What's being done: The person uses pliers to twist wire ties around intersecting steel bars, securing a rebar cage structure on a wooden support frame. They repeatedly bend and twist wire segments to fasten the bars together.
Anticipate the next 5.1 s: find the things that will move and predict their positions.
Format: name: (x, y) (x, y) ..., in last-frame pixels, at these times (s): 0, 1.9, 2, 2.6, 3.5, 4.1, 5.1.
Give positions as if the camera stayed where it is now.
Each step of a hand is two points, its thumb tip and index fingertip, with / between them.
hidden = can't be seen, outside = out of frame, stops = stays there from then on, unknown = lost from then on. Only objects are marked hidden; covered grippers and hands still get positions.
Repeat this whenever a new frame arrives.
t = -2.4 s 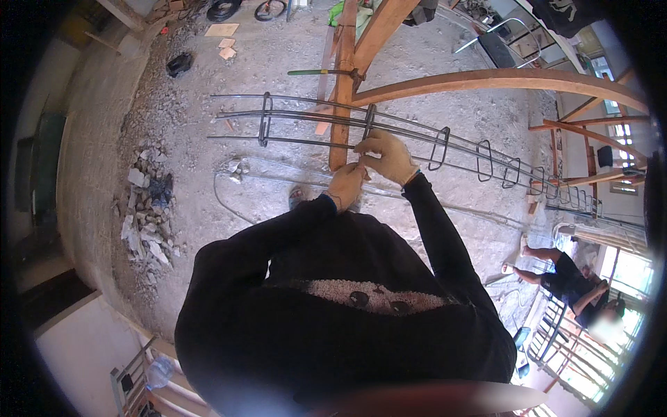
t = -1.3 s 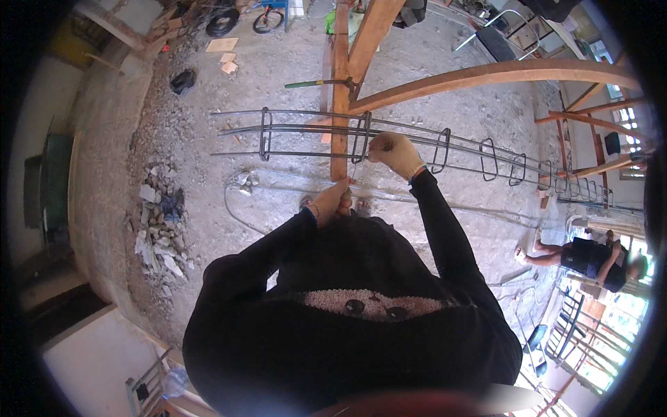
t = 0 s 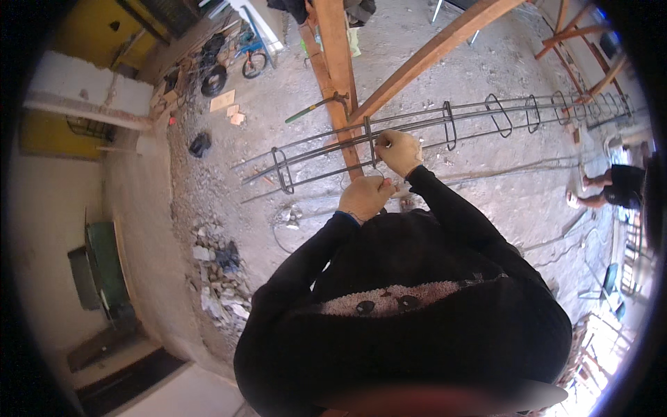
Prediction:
thin tie wire: (384, 170) hidden hidden (374, 180) (378, 175) (372, 170) (372, 167)
left hand: (392, 184)/(380, 191) (376, 203)/(371, 204) (375, 205)/(372, 207) (368, 199)/(363, 201) (378, 205)/(378, 207) (373, 155)/(373, 146) (362, 170)/(366, 164)
right hand: (378, 147)/(380, 144) (369, 167)/(377, 157) (369, 168)/(377, 158) (377, 153)/(379, 147) (390, 164)/(384, 176) (379, 175)/(372, 179) (384, 160)/(378, 164)

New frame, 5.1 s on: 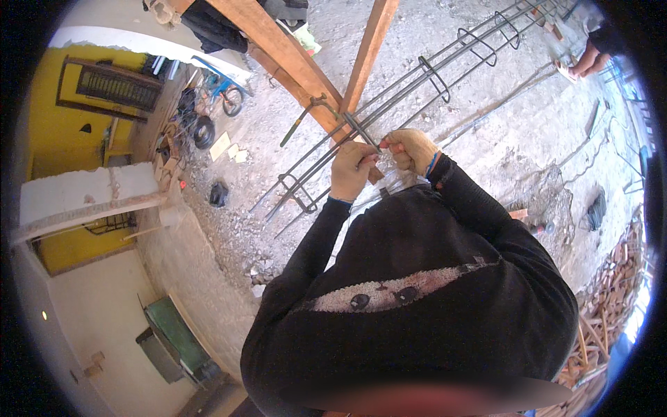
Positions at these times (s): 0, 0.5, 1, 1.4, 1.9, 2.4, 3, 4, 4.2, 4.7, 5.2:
green-handled pliers: (303, 117) (303, 117) (303, 117) (303, 117) (303, 117) (303, 117) (303, 117) (320, 97) (420, 96) (435, 169) (405, 182)
left hand: (371, 160)/(372, 152) (375, 166)/(378, 157) (377, 173)/(378, 163) (359, 159)/(365, 164) (379, 143)/(380, 154) (369, 145)/(379, 146) (377, 175)/(372, 168) (352, 184)/(353, 178) (336, 184)/(334, 167) (432, 210)/(431, 205) (399, 201)/(411, 205)
right hand: (388, 141)/(384, 147) (386, 133)/(382, 141) (377, 141)/(376, 142) (363, 155)/(375, 154) (385, 156)/(387, 170) (383, 160)/(387, 152) (385, 146)/(390, 157) (329, 74)/(315, 71) (411, 91)/(409, 84) (419, 164)/(417, 154) (412, 184)/(392, 169)

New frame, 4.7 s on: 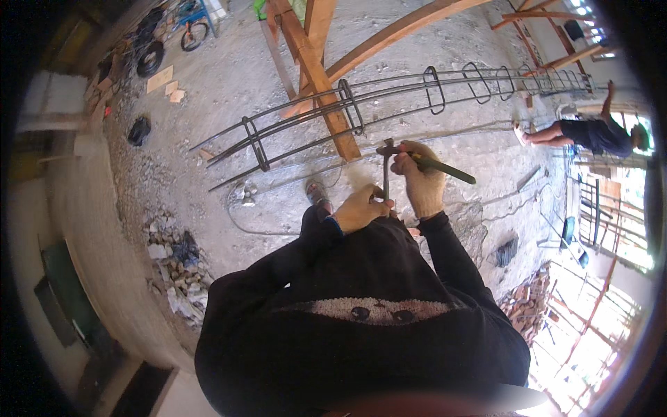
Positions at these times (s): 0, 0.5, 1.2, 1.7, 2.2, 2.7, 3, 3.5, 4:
green-handled pliers: (406, 167) (373, 169) (358, 168) (360, 172) (367, 174) (377, 175) (382, 178) stops
left hand: (389, 204)/(384, 199) (359, 186)/(368, 194) (328, 179)/(335, 181) (384, 212)/(353, 194) (378, 195)/(380, 194) (379, 199)/(366, 196) (353, 94)/(336, 67) (370, 95)/(352, 94) (373, 97)/(355, 95)
right hand: (402, 156)/(402, 146) (388, 173)/(373, 152) (381, 171)/(366, 149) (373, 178)/(364, 153) (370, 162)/(357, 167) (365, 165)/(374, 173) (374, 169)/(373, 171) (388, 170)/(353, 165) (386, 182)/(368, 174)

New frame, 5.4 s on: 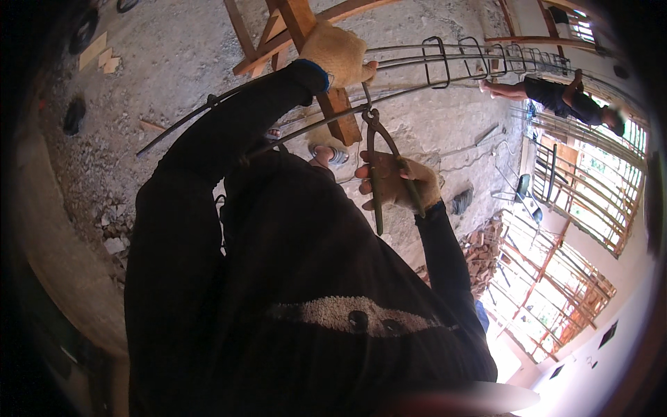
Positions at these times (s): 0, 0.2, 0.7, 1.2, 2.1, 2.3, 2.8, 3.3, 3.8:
left hand: (372, 64)/(345, 55) (372, 65)/(346, 56) (372, 63)/(346, 55) (372, 63)/(345, 57) (373, 65)/(343, 59) (373, 64)/(343, 58) (366, 67)/(336, 61) (371, 66)/(341, 57) (366, 80)/(345, 56)
right hand: (404, 170)/(361, 157) (422, 164)/(368, 155) (408, 166)/(365, 155) (393, 161)/(371, 164) (392, 177)/(376, 168) (402, 175)/(375, 165) (407, 174)/(385, 168) (391, 167)/(397, 161) (401, 182)/(370, 174)

